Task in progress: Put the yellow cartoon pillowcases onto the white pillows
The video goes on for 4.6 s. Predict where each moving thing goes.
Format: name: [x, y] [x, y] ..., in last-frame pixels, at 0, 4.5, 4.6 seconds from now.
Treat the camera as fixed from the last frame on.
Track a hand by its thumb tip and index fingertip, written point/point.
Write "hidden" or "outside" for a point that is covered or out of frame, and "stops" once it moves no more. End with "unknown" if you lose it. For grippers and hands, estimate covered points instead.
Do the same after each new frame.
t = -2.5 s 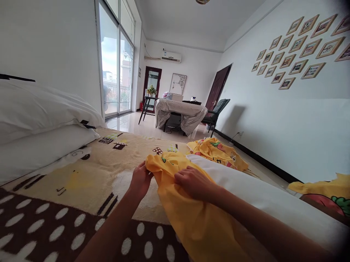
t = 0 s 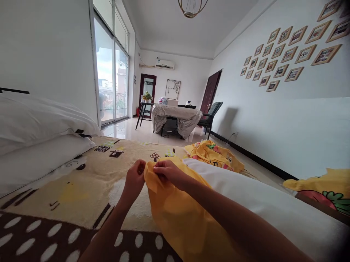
yellow cartoon pillowcase: [185, 211] [180, 206] [179, 206]
left hand: [152, 171]/[149, 169] [120, 172]/[122, 166] [118, 174]/[121, 168]
right hand: [154, 171]/[157, 173] [190, 168]/[187, 167] [188, 168]/[185, 167]

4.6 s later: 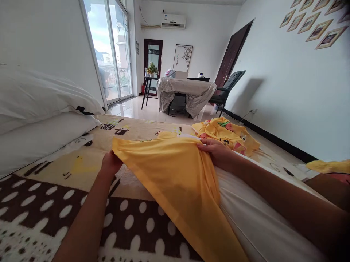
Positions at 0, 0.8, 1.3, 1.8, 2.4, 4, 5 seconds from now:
yellow cartoon pillowcase: [182, 183] [187, 182] [178, 183] [180, 188] [187, 186] [193, 175] [222, 192]
white pillow: [260, 211] [260, 211] [260, 211] [260, 211] [260, 211] [279, 200] outside
left hand: [120, 151]/[122, 145] [145, 144]/[145, 154] [134, 149]/[134, 149] [135, 147]/[138, 148] [159, 156]/[157, 154] [175, 161]/[174, 158] [193, 177]/[185, 167]
right hand: [194, 147]/[191, 145] [190, 150]/[186, 152] [183, 168]/[180, 168] [211, 200]/[202, 192] [205, 190]/[195, 188] [219, 191]/[204, 183] [238, 161]/[230, 161]

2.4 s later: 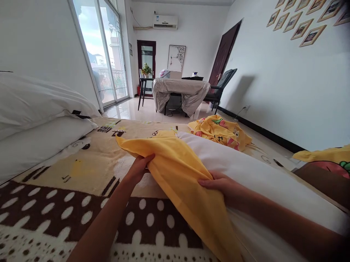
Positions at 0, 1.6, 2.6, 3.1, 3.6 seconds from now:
yellow cartoon pillowcase: [183, 180] [187, 170] [212, 181] [202, 193] [211, 191]
white pillow: [254, 182] [261, 185] [330, 231] [290, 177] [301, 185]
left hand: [156, 155]/[154, 153] [170, 158]/[170, 155] [186, 170]/[179, 162] unknown
right hand: [198, 182]/[190, 181] [210, 182]/[198, 176] [225, 153]/[219, 154] [184, 149]/[184, 149] [194, 143]/[196, 146]

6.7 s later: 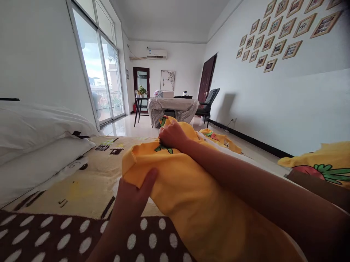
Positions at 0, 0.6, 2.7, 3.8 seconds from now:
yellow cartoon pillowcase: [191, 189] [190, 199] [187, 214] [200, 174]
white pillow: [284, 237] [270, 220] [270, 194] [309, 210]
left hand: [156, 168]/[155, 170] [147, 175]/[145, 190] unknown
right hand: [160, 136]/[163, 135] [162, 151]/[157, 154] [151, 167]/[140, 166] [188, 117]/[194, 120]

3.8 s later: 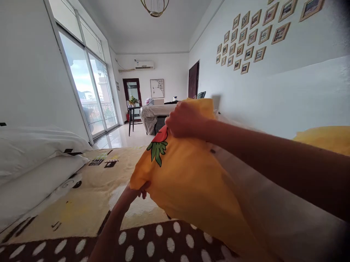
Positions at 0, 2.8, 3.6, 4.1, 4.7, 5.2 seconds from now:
yellow cartoon pillowcase: [186, 175] hidden [133, 237] [132, 240] [119, 190] [124, 200]
white pillow: [268, 193] [246, 179] [245, 181] [238, 179] [240, 182] [242, 184]
right hand: [168, 125]/[174, 127] [169, 208]/[154, 176] [163, 206]/[150, 182] [159, 202]/[148, 176] [164, 217]/[153, 203] [156, 220]/[155, 220]

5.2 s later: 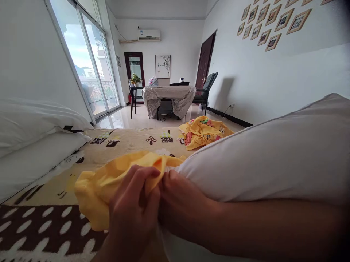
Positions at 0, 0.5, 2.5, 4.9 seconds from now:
yellow cartoon pillowcase: [118, 182] [146, 171] [149, 193] [151, 173]
white pillow: [257, 175] [250, 167] [264, 189] [227, 160]
left hand: [151, 184]/[158, 178] [168, 180]/[176, 181] [97, 172]/[95, 170] unknown
right hand: [154, 202]/[152, 201] [166, 166]/[162, 164] [174, 145]/[186, 151] [150, 135]/[158, 143]

